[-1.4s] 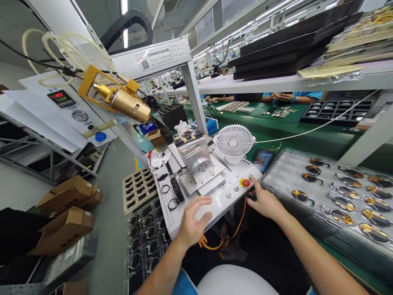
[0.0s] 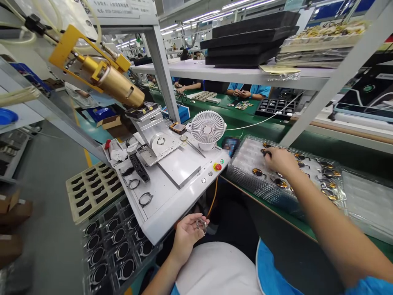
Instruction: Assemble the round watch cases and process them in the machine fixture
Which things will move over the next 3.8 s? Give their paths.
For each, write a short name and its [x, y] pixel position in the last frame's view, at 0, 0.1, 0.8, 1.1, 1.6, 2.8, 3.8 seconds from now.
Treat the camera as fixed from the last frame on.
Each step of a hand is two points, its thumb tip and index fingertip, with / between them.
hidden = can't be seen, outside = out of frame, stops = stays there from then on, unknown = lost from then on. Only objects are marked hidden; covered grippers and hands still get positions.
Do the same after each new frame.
round silver watch case: [200, 225] [201, 225] [195, 228] [198, 235] [213, 235] [198, 224] [198, 225]
round black watch display with flex cable: [266, 152] [255, 163] [197, 206] [191, 206] [210, 205] [200, 223] [198, 225]
left hand: [202, 233]/[201, 216] [203, 233]/[202, 215] [195, 238]/[198, 207] [203, 254]/[191, 208] [223, 257]/[211, 210] [201, 238]/[195, 214] [202, 240]/[193, 216]
right hand: [264, 156]/[262, 154] [254, 163]/[251, 160] [198, 170]/[203, 172] [198, 174]/[206, 176] [208, 205]/[207, 202] [198, 225]/[207, 220] [193, 227]/[204, 225]

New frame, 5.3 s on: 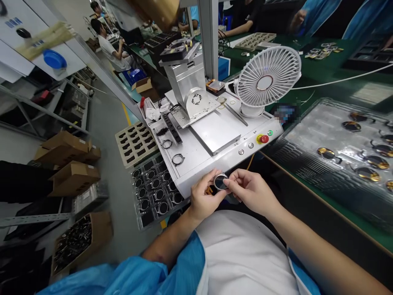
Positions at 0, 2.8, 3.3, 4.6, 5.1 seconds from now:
round silver watch case: [188, 43] [188, 43] [192, 40] [264, 152] [254, 171]
round silver watch case: hidden [141, 161] [153, 135] [197, 62] [182, 46]
left hand: [227, 190]/[216, 168] [138, 167]/[140, 168] [150, 131]/[145, 140] [217, 101]/[209, 63] [235, 194]/[234, 183]
right hand: [221, 181]/[230, 188] [222, 64]/[222, 45] [202, 64]/[195, 60] [255, 154]/[260, 136] [249, 175]/[250, 157]

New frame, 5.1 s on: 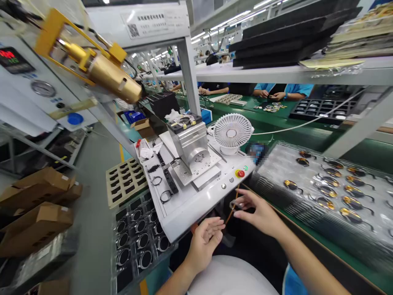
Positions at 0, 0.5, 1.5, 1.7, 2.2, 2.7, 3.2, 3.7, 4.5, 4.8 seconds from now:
round silver watch case: [235, 206] [226, 228] [221, 243] [217, 242] [213, 243] [208, 243] [232, 251] [228, 248] [213, 233] [214, 236]
round black watch display with flex cable: [290, 185] [290, 185] [231, 212] [223, 217] [219, 225] [209, 212] [227, 208] [227, 214] [215, 231] [216, 235]
left hand: [222, 233]/[221, 220] [231, 236]/[227, 219] [219, 257]/[227, 217] [217, 254]/[222, 219] [211, 251]/[218, 220] [210, 258]/[208, 213] [242, 275]/[231, 219] [236, 269]/[232, 226] [217, 250]/[210, 221] [218, 255]/[209, 222]
right hand: [234, 211]/[234, 191] [262, 194]/[261, 190] [240, 218]/[232, 219] [230, 223]/[223, 216] [223, 218]/[224, 225] [216, 169]/[225, 168] [224, 210]/[223, 209] [223, 218]/[225, 216] [210, 235]/[223, 229] [212, 237]/[223, 228]

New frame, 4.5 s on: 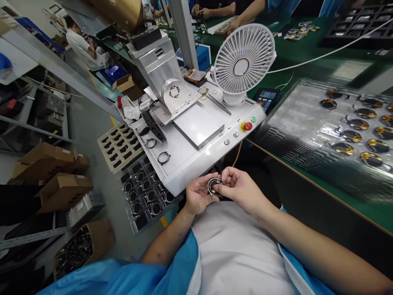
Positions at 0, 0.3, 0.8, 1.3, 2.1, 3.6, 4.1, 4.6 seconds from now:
round silver watch case: [214, 187] [216, 189] [214, 187] [209, 178] [210, 176] hidden [136, 183] hidden
round black watch display with flex cable: [216, 186] [218, 189] [215, 187] [209, 178] [208, 176] hidden [135, 183] hidden
left hand: [219, 200]/[210, 177] [220, 203]/[210, 178] [219, 200]/[208, 178] [213, 185]/[203, 170] [217, 185]/[203, 163] [170, 169]/[168, 165] [141, 183]/[144, 184] [137, 180]/[135, 188]
right hand: [212, 190]/[224, 182] [214, 191]/[225, 182] [207, 191]/[219, 184] [202, 179]/[213, 181] [208, 172]/[220, 175] unknown

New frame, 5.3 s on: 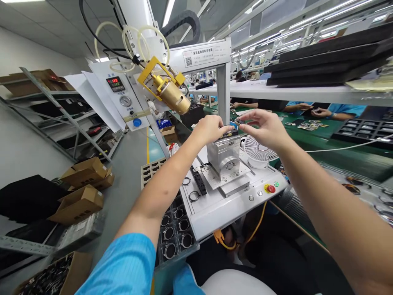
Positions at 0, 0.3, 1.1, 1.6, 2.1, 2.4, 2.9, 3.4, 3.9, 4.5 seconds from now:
round silver watch case: [235, 125] [285, 169] [276, 206] [253, 234] [242, 238] [240, 240] [254, 240] [237, 236] [250, 256] [253, 259]
round silver watch case: [222, 129] [220, 132] [208, 122] stops
round black watch display with flex cable: [351, 188] [351, 188] [351, 188] [351, 188] [349, 182] [354, 181] [268, 219] [240, 215] [246, 221] [255, 229]
left hand: [233, 127]/[221, 133] [230, 135]/[226, 137] [240, 230]/[241, 223] [255, 243]/[248, 225] [248, 244]/[243, 231] [244, 243]/[241, 231] [256, 249]/[255, 223] [236, 240]/[238, 217] [259, 280]/[245, 223] [260, 284]/[259, 238]
right hand: [238, 127]/[239, 122] [284, 176]/[284, 169] [268, 213]/[267, 194] [259, 245]/[259, 217] [335, 179]/[353, 182] [339, 179]/[356, 184] [271, 217]/[266, 216] [247, 180]/[251, 182] [246, 220]/[244, 219] [252, 227]/[252, 228]

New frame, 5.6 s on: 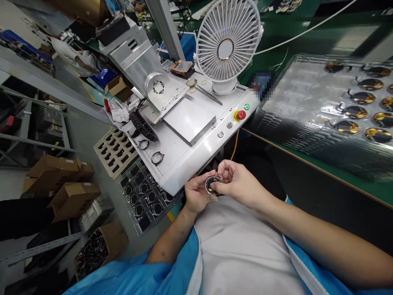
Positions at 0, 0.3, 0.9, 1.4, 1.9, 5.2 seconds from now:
round silver watch case: [212, 185] [213, 185] [210, 181] [205, 178] [205, 174] hidden
round black watch display with flex cable: [214, 185] [214, 184] [207, 181] [197, 183] [196, 178] hidden
left hand: [218, 199]/[207, 174] [218, 200]/[207, 175] [218, 189]/[204, 171] [214, 187]/[199, 164] [215, 182]/[198, 160] [119, 179]/[123, 182]
right hand: [211, 187]/[220, 175] [209, 187]/[219, 172] [203, 180]/[217, 183] [209, 110]/[217, 115] [204, 175]/[215, 177] unknown

